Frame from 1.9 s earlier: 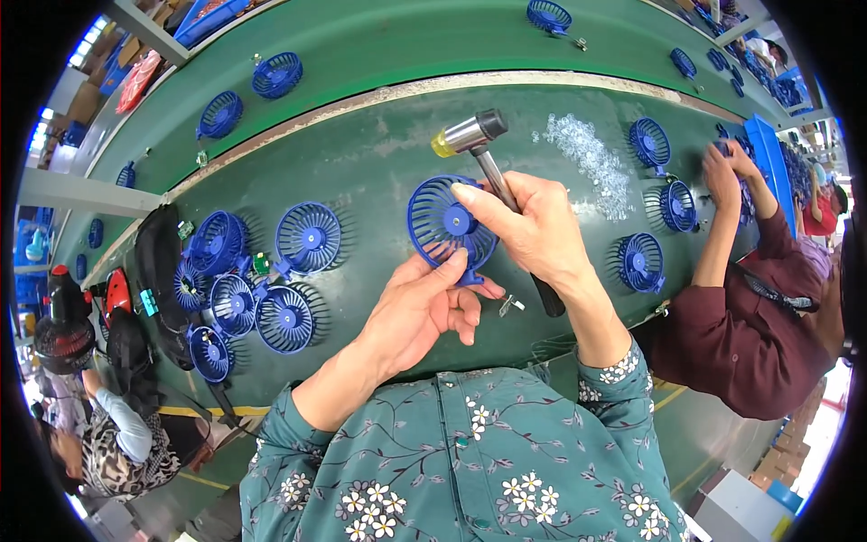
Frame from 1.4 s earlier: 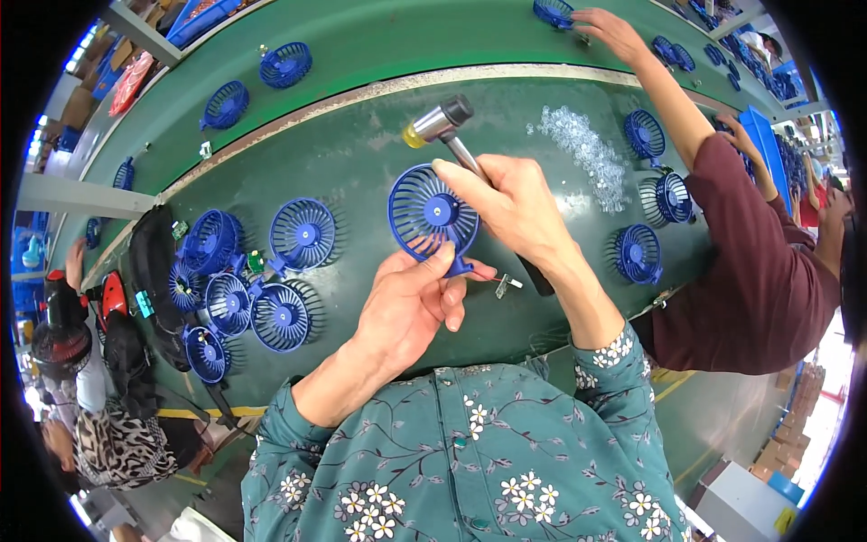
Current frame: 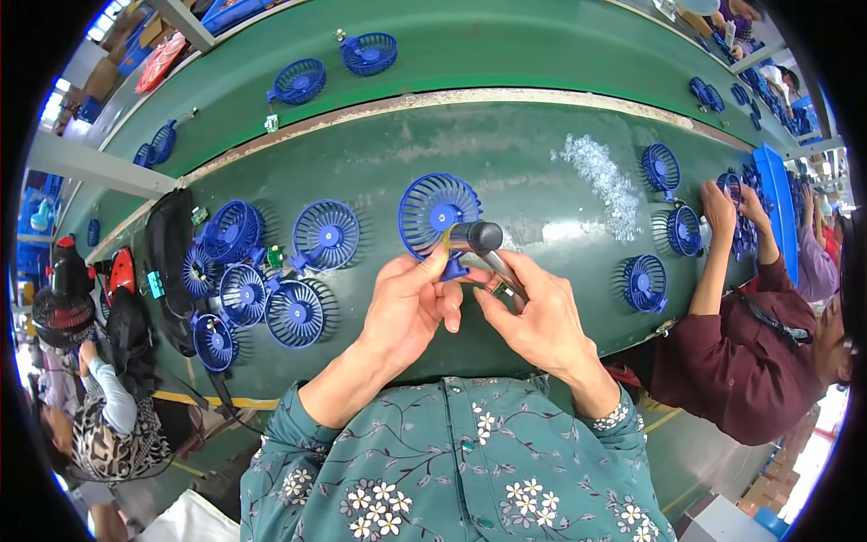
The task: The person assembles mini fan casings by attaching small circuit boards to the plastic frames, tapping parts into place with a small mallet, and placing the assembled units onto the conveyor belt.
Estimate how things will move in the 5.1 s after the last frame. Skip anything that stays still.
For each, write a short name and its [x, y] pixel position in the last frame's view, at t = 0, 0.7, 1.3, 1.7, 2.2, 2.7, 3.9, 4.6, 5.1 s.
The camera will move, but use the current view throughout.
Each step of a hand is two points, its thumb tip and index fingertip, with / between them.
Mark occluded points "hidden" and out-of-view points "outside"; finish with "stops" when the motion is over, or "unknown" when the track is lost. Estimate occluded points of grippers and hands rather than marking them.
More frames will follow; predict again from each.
small mallet with yellow tip: [496, 264] [487, 278] [492, 261] [526, 228] [517, 219] [478, 221] [564, 161] [521, 230] [515, 228]
blue fan casing with circuit board: [440, 217] [460, 209] [486, 203] [437, 260] [437, 274] [422, 288] [428, 289] [449, 288] [452, 294]
blue fan casing with circuit board: [368, 53] [368, 53] [368, 53] [420, 42] [423, 81] [319, 230] stops
left hand: [437, 242]/[467, 249] [449, 244]/[464, 254] [462, 208]/[468, 253] [424, 79]/[425, 58] [442, 142]/[437, 133] [437, 327]/[440, 291] [452, 325]/[413, 261] [459, 329]/[440, 254] [471, 329]/[447, 252]
right hand: [486, 298]/[490, 258] [494, 289]/[493, 267] [492, 259]/[491, 240] [492, 246]/[496, 247] [492, 232]/[496, 239] [456, 241]/[467, 248] [553, 161]/[563, 169] [506, 242]/[497, 252] [500, 241]/[488, 257]

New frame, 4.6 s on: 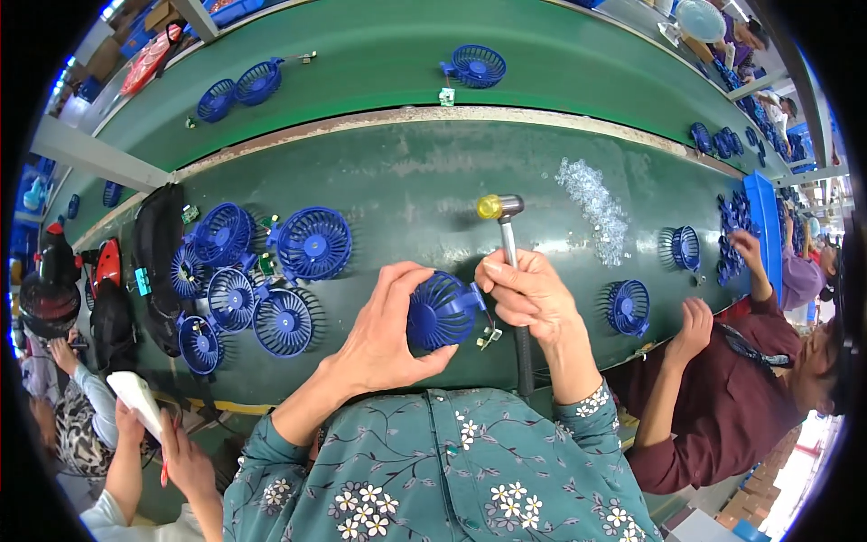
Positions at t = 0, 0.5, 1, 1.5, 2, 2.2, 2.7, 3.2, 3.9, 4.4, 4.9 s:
small mallet with yellow tip: [511, 251] [505, 247] [522, 254] [501, 274] [559, 233] [584, 268] [571, 244] [558, 239] [491, 196] [487, 210] [470, 251]
blue fan casing with circuit board: [440, 310] [420, 321] [409, 331] [414, 299] [432, 123] [475, 65] stops
blue fan casing with circuit board: [259, 83] [259, 83] [259, 83] [259, 83] [259, 83] [319, 58] [374, 83] [404, 286] [418, 247] [387, 226] [370, 218]
left hand: [444, 344]/[430, 271] [456, 344]/[437, 269] [466, 342]/[439, 270] [449, 325]/[411, 262] [453, 166]/[435, 140] [391, 85]/[384, 59] [424, 96]/[401, 106] [477, 222]/[482, 219] [428, 257]/[453, 265] [423, 256]/[439, 250] [403, 248]/[414, 233]
right hand: [495, 262]/[486, 271] [489, 259]/[476, 275] [498, 274]/[488, 264] [473, 285]/[479, 288] [528, 237]/[533, 235] [558, 248]/[551, 248] [541, 236]/[533, 229] [532, 242]/[523, 229] [472, 204]/[469, 220] [458, 220]/[460, 225] [453, 288]/[451, 258]

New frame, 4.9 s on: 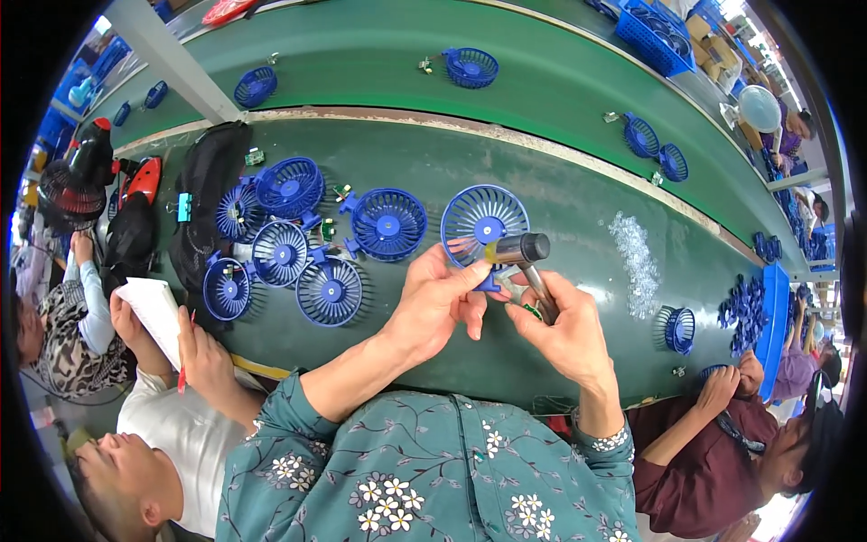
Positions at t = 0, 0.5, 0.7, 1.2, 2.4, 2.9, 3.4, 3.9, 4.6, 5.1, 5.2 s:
small mallet with yellow tip: [536, 283] [568, 284] [526, 310] [579, 280] [596, 285] [609, 224] [551, 274] [549, 279] [633, 256] [598, 256] [589, 263]
blue fan casing with circuit board: [484, 228] [479, 248] [477, 259] [478, 296] [468, 306] [465, 307] [483, 318] [480, 318] [428, 69] stops
blue fan casing with circuit board: [255, 87] [255, 87] [255, 87] [255, 87] [255, 87] [255, 87] [255, 87] [255, 87] [358, 83] [384, 85] [387, 85]
left hand: [481, 263]/[490, 251] [495, 268]/[502, 270] [495, 266]/[497, 286] [493, 300]/[491, 303] [468, 341]/[482, 315] [480, 339]/[466, 273] [485, 346]/[484, 276] [491, 345]/[480, 273] [443, 108]/[433, 87] [398, 123]/[395, 116] [403, 129]/[399, 122]
right hand: [513, 314]/[516, 285] [544, 299]/[549, 285] [518, 314]/[517, 293] [540, 281]/[546, 291] [584, 282]/[580, 293] [596, 226]/[602, 231] [534, 282]/[520, 287] [528, 284]/[512, 285] [618, 237]/[610, 230] [580, 245]/[571, 241] [572, 250]/[564, 250]

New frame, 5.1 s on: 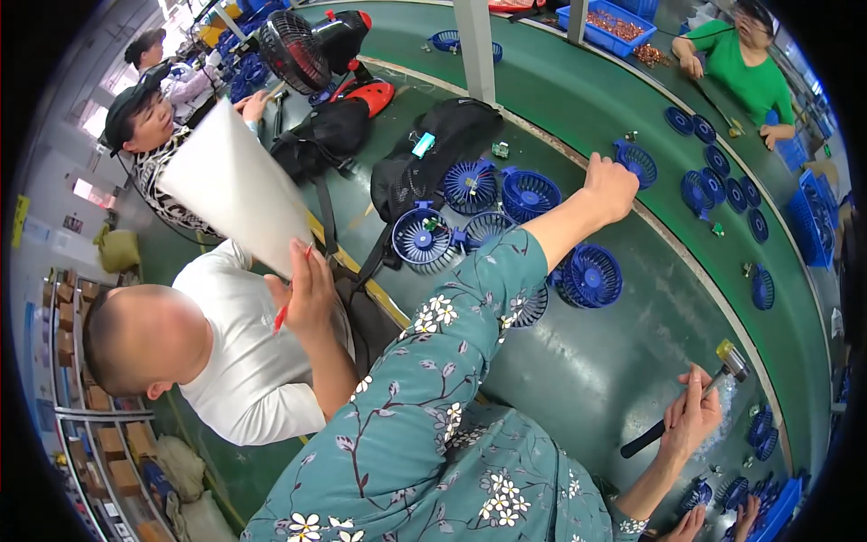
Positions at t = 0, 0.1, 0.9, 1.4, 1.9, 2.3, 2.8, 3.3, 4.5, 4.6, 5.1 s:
small mallet with yellow tip: [704, 390] [696, 392] [711, 370] [702, 371] [709, 349] [696, 358] [662, 369] [691, 446] [678, 369] [680, 372] [677, 358]
blue fan casing with circuit board: [634, 167] [633, 168] [662, 273] [670, 362] [657, 331] [649, 326] [630, 306] [584, 302] [619, 339] [620, 341] [612, 332]
left hand: [615, 198]/[614, 191] [617, 206]/[616, 198] [712, 308]/[695, 300] [658, 310]/[655, 301] [649, 348]/[647, 364] [652, 337]/[652, 351] [644, 334]/[629, 332] [626, 338]/[631, 340] [636, 347]/[637, 351] [639, 347]/[639, 352] [637, 361]/[644, 358]
right hand: [698, 374]/[692, 368] [690, 376]/[684, 372] [707, 356]/[702, 343] [702, 365]/[696, 350] [702, 342]/[689, 331] [683, 349]/[677, 339] [639, 368]/[631, 371] [682, 447]/[686, 436] [668, 364]/[658, 361] [670, 365]/[662, 363] [666, 353]/[672, 346]

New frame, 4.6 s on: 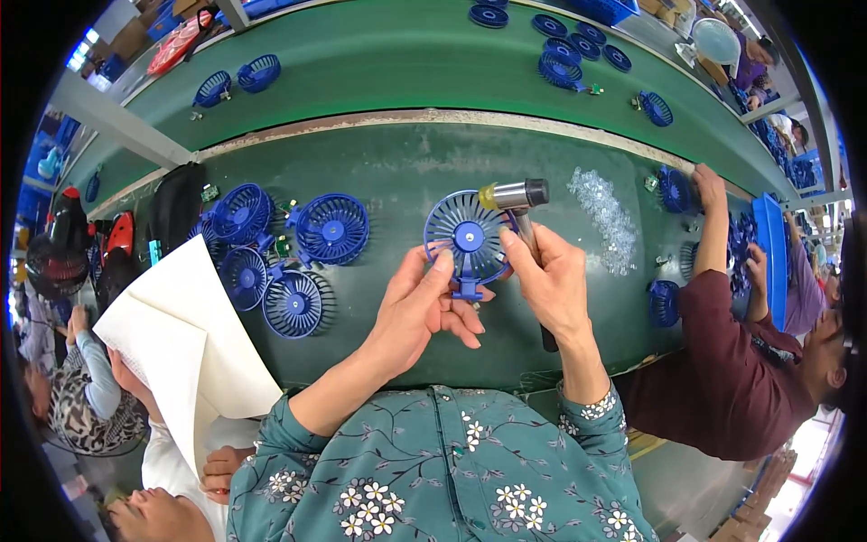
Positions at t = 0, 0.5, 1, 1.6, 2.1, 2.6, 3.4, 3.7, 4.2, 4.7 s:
small mallet with yellow tip: [527, 233] [508, 224] [518, 233] [513, 232] [506, 275] [507, 268] [494, 291] [505, 279] [503, 250] [540, 281]
blue fan casing with circuit board: [469, 237] [451, 233] [460, 240] [451, 237] [434, 223] [433, 222] [443, 250] [431, 273] [440, 290] [426, 297]
left hand: [442, 254]/[458, 252] [456, 267]/[468, 253] [461, 274]/[476, 262] [459, 270]/[470, 260] [438, 252]/[457, 255] [442, 253]/[446, 241] [463, 255]/[469, 276] [453, 275]/[462, 295] [457, 326]/[457, 300] [448, 329]/[451, 303]
right hand: [504, 237]/[500, 239] [486, 231]/[492, 216] [491, 240]/[490, 222] [492, 237]/[486, 227] [465, 301]/[473, 270] [482, 295]/[488, 260] [488, 296]/[485, 281] [486, 283]/[491, 275] [482, 263]/[489, 271] [524, 292]/[524, 272]

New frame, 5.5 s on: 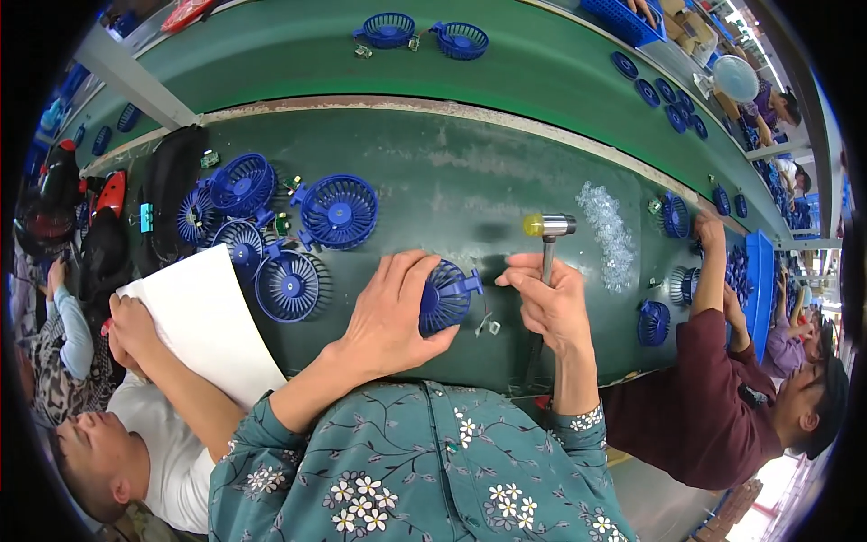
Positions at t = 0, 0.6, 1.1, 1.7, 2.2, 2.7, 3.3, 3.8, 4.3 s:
small mallet with yellow tip: [547, 263] [525, 265] [542, 258] [577, 251] [537, 232] [547, 260] [553, 213] [545, 187] [574, 187]
blue fan casing with circuit board: [439, 295] [462, 312] [465, 296] [372, 42] stops
blue fan casing with circuit board: [463, 41] [463, 41] [463, 41] [463, 41] [532, 53] [566, 109] [485, 250] [479, 223] [514, 201]
left hand: [446, 326]/[438, 258] [466, 342]/[462, 270] [477, 329]/[446, 250] [374, 220]/[359, 194] [508, 86]/[517, 72] [592, 165]/[582, 157] [427, 239]/[415, 216] [462, 240]/[490, 260] [440, 241]/[449, 233]
right hand: [520, 268]/[515, 270] [506, 270]/[487, 281] [507, 267]/[495, 259] [550, 238]/[536, 243] [522, 234]/[506, 235] [561, 225]/[533, 216] [529, 222]/[511, 211] [516, 192]/[506, 186] [546, 186]/[534, 184]

